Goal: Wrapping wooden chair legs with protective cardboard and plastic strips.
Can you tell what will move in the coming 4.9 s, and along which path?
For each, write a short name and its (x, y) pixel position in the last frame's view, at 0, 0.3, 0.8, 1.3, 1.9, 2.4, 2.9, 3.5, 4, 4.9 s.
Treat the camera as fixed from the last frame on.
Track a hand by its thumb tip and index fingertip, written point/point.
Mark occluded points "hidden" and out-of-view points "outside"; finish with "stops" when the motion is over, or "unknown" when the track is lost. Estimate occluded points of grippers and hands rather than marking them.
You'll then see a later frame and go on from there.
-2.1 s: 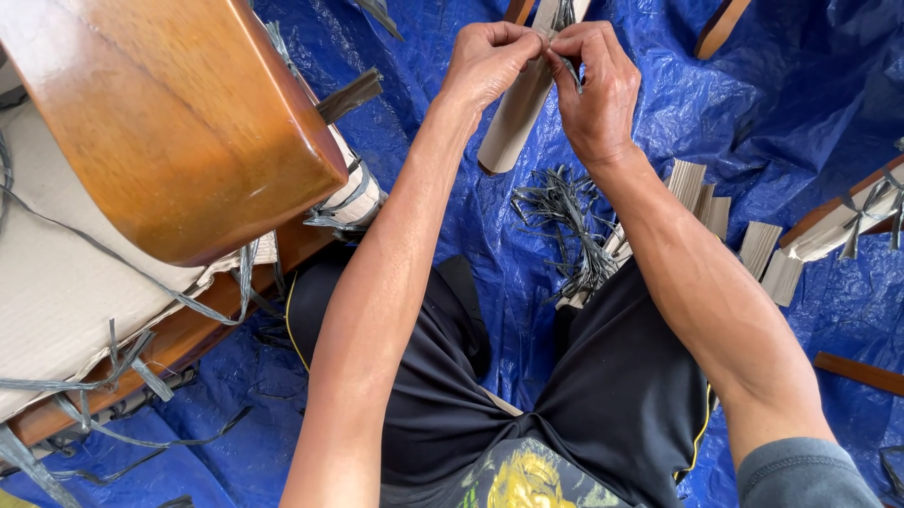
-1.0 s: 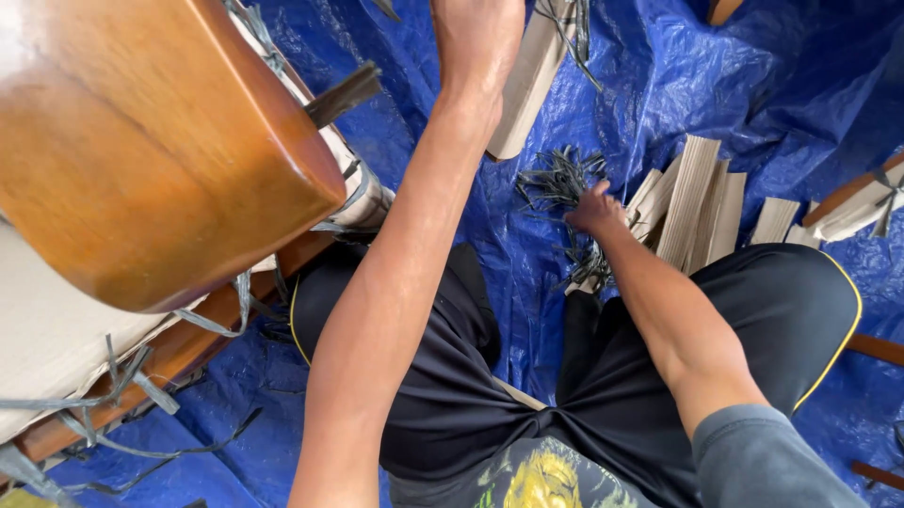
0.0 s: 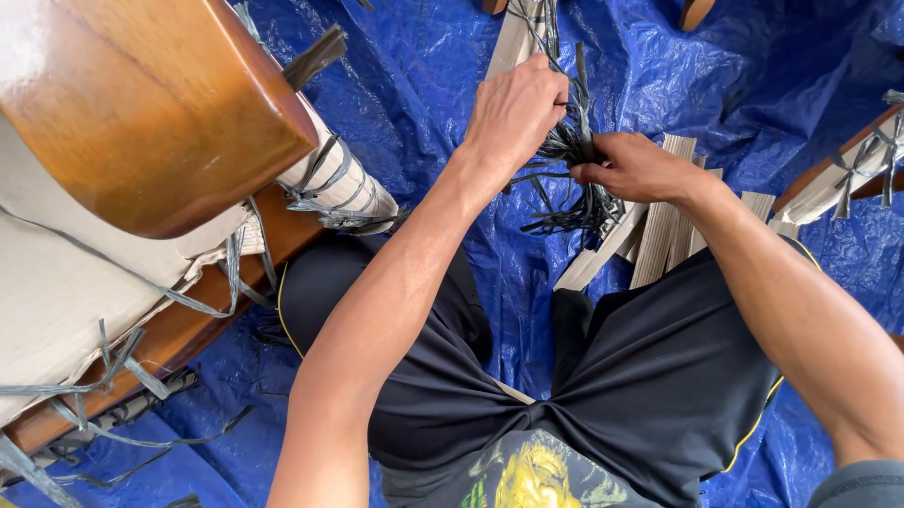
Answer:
bundle of grey plastic strips: (581, 167) (587, 172) (586, 211) stops
grey plastic strip: (581, 87) (564, 82) (559, 92) (569, 85) (540, 79) (528, 84) (517, 75) (524, 63) (515, 56) (528, 62)
left hand: (561, 110)/(555, 99) (540, 32)/(532, 35) (548, 58)/(540, 54) (494, 52)/(490, 61) (500, 47)/(508, 42) (477, 20)/(479, 23) (513, 46)/(509, 41) (511, 63)/(520, 57) (506, 51)/(501, 31) (523, 44)/(514, 50)
right hand: (572, 172)/(595, 165) (585, 180)/(601, 180) (561, 116)/(544, 107) (580, 94)/(574, 100) (538, 87)/(536, 101) (540, 109)/(540, 125) (523, 100)/(536, 99) (530, 66)/(539, 65) (522, 71)/(528, 62) (513, 76)/(516, 66)

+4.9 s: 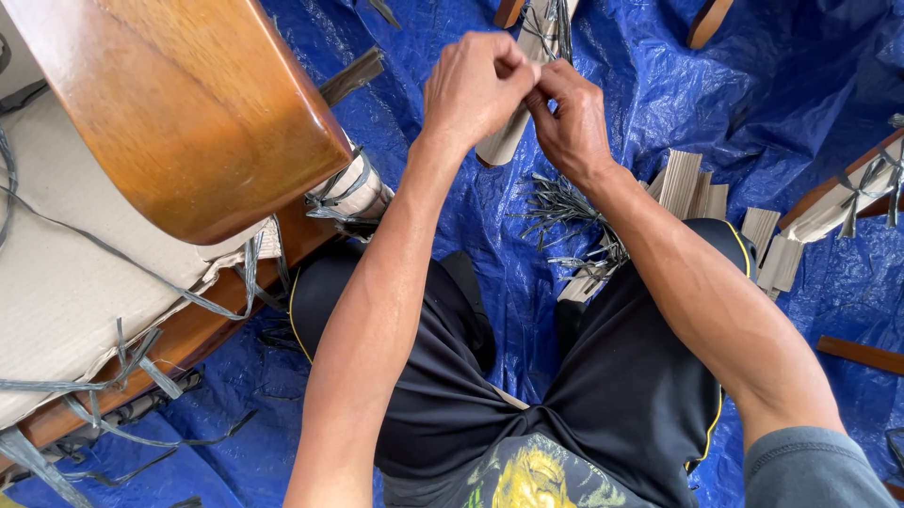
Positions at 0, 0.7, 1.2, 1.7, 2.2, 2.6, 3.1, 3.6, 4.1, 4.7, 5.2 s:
grey plastic strip: (535, 82) (517, 87) (517, 78) (526, 79) (525, 80) (522, 75) (516, 71) (526, 72) (514, 69) (524, 70) (530, 71)
left hand: (531, 65)/(522, 70) (519, 92)/(501, 77) (517, 77)/(498, 83) (506, 52)/(514, 66) (478, 27)/(493, 47) (522, 75)/(519, 69) (504, 67)/(501, 51) (516, 72)/(508, 76) (500, 53)/(508, 47) (520, 75)/(509, 67) (516, 62)/(518, 51)
right hand: (520, 94)/(523, 85) (528, 96)/(534, 86) (530, 85)/(535, 77) (547, 94)/(551, 89) (562, 110)/(567, 113) (527, 77)/(536, 74) (531, 77)/(530, 67) (531, 65)/(536, 55) (524, 67)/(523, 62) (527, 78)/(531, 64) (529, 73)/(538, 65)

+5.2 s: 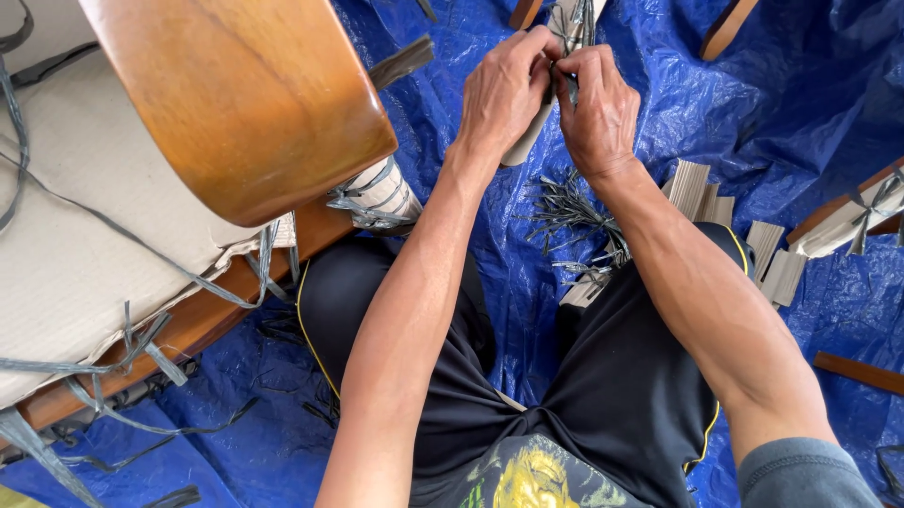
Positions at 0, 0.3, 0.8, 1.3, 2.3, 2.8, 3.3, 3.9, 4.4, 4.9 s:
bundle of grey plastic strips: (588, 223) (588, 223) (588, 223) (588, 223) (606, 185) (662, 163) (646, 157) (616, 159) (621, 181) (637, 215)
grey plastic strip: (558, 71) (559, 75) (555, 76) (564, 63) (583, 36) stops
grey plastic strip: hidden hidden hidden hidden hidden hidden (619, 80) (570, 63) (561, 30) (605, 99)
left hand: (545, 61)/(548, 51) (544, 59)/(552, 52) (540, 60)/(529, 53) (586, 66)/(572, 53) (580, 95)/(593, 60) (633, 84)/(622, 48) (611, 74)/(594, 50) (562, 27)/(562, 33) outside (605, 60)/(605, 73)
right hand: (557, 73)/(568, 65) (558, 75)/(569, 67) (562, 82)/(570, 79) (604, 149)/(625, 131) (601, 204)/(612, 187) (639, 186)/(647, 177) (625, 176)/(633, 169) (616, 176)/(622, 168) (626, 190)/(635, 170) (601, 168)/(576, 129)

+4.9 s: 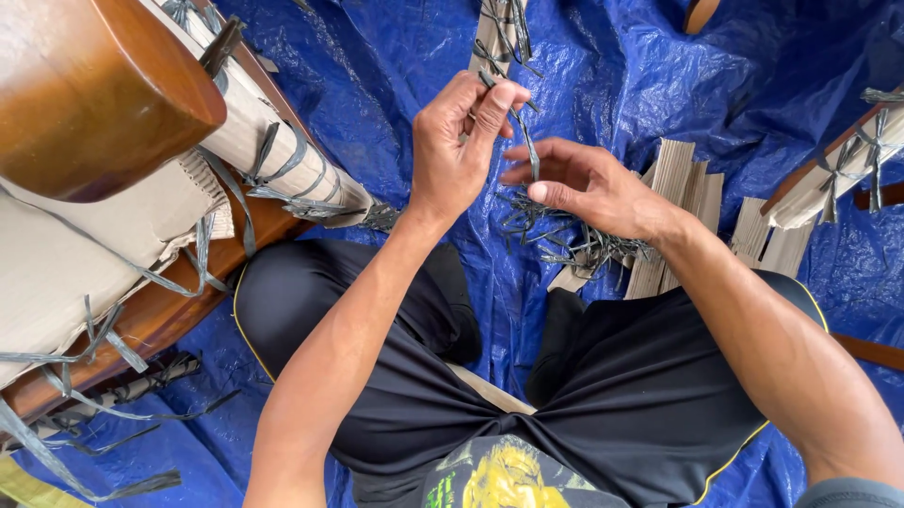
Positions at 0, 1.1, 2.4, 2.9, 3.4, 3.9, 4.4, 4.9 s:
grey plastic strip: (520, 124) (521, 132) (513, 185) (512, 183) (532, 154) (534, 123) (528, 119) (474, 99)
right hand: (532, 191)/(513, 150) (534, 181)/(517, 123) (541, 172)/(539, 186) (535, 173)/(539, 182) (554, 155)/(551, 164) (537, 118)/(528, 123) (523, 122)/(514, 109) (530, 134)/(532, 152)

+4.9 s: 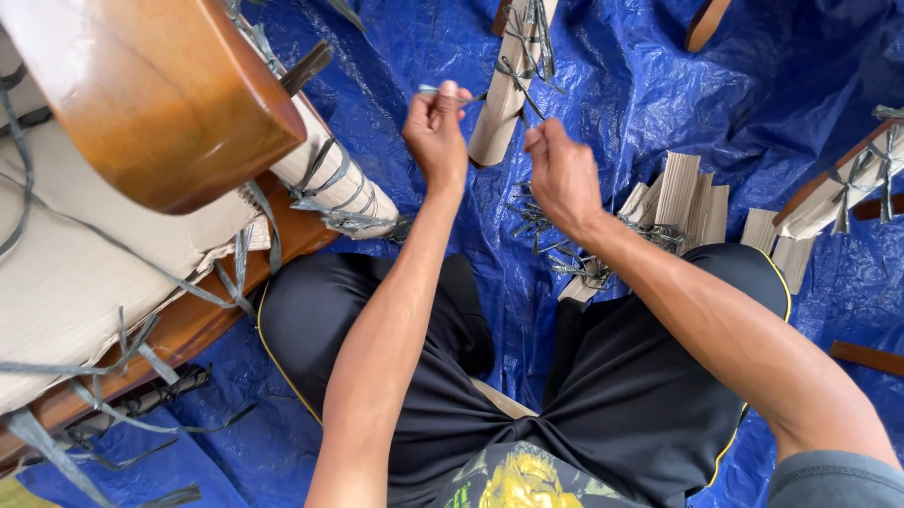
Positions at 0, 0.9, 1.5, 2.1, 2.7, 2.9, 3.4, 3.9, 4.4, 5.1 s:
grey plastic strip: (477, 99) (500, 105) (500, 99) (497, 84) (488, 111) (484, 105) (497, 108) (503, 105) (501, 105) (511, 102)
left hand: (447, 85)/(457, 92) (513, 104)/(515, 90) (497, 94)/(501, 83) (482, 83)/(470, 87) (518, 135)/(503, 135) (518, 130)/(505, 131) (495, 89)/(487, 81) (495, 110)/(498, 99) (478, 95)/(485, 85) (507, 86)/(502, 109)
right hand: (532, 134)/(533, 151) (509, 99)/(524, 109) (520, 109)/(524, 104) (514, 103)/(521, 97) (508, 108)/(507, 97) (507, 110)/(505, 100) (505, 111)/(506, 109) (508, 105)/(508, 106) (508, 101)/(516, 103) (516, 113)/(519, 105)

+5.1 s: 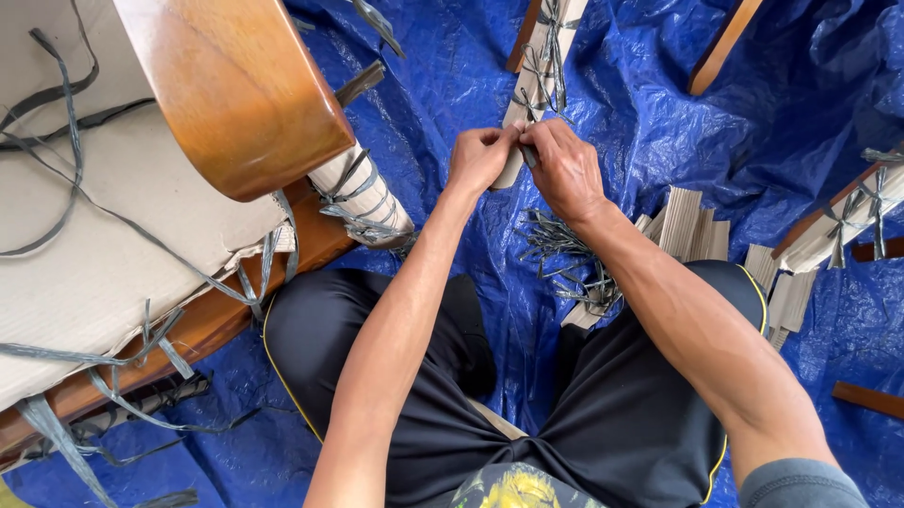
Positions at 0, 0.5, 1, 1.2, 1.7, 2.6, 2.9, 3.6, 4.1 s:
left hand: (518, 124)/(512, 144) (496, 117)/(501, 120) (486, 116)/(489, 112) (524, 145)/(529, 124) (517, 135)/(512, 118) (518, 137)/(513, 131) (510, 138)/(513, 117) (518, 140)/(511, 136) (512, 132)/(512, 119)
right hand: (526, 149)/(528, 142) (535, 152)/(544, 156) (544, 153)/(554, 157) (533, 135)/(541, 137) (527, 143)/(530, 135) (521, 144)/(522, 131) (521, 135)/(523, 132) (523, 123)/(529, 128) (520, 133)/(524, 129)

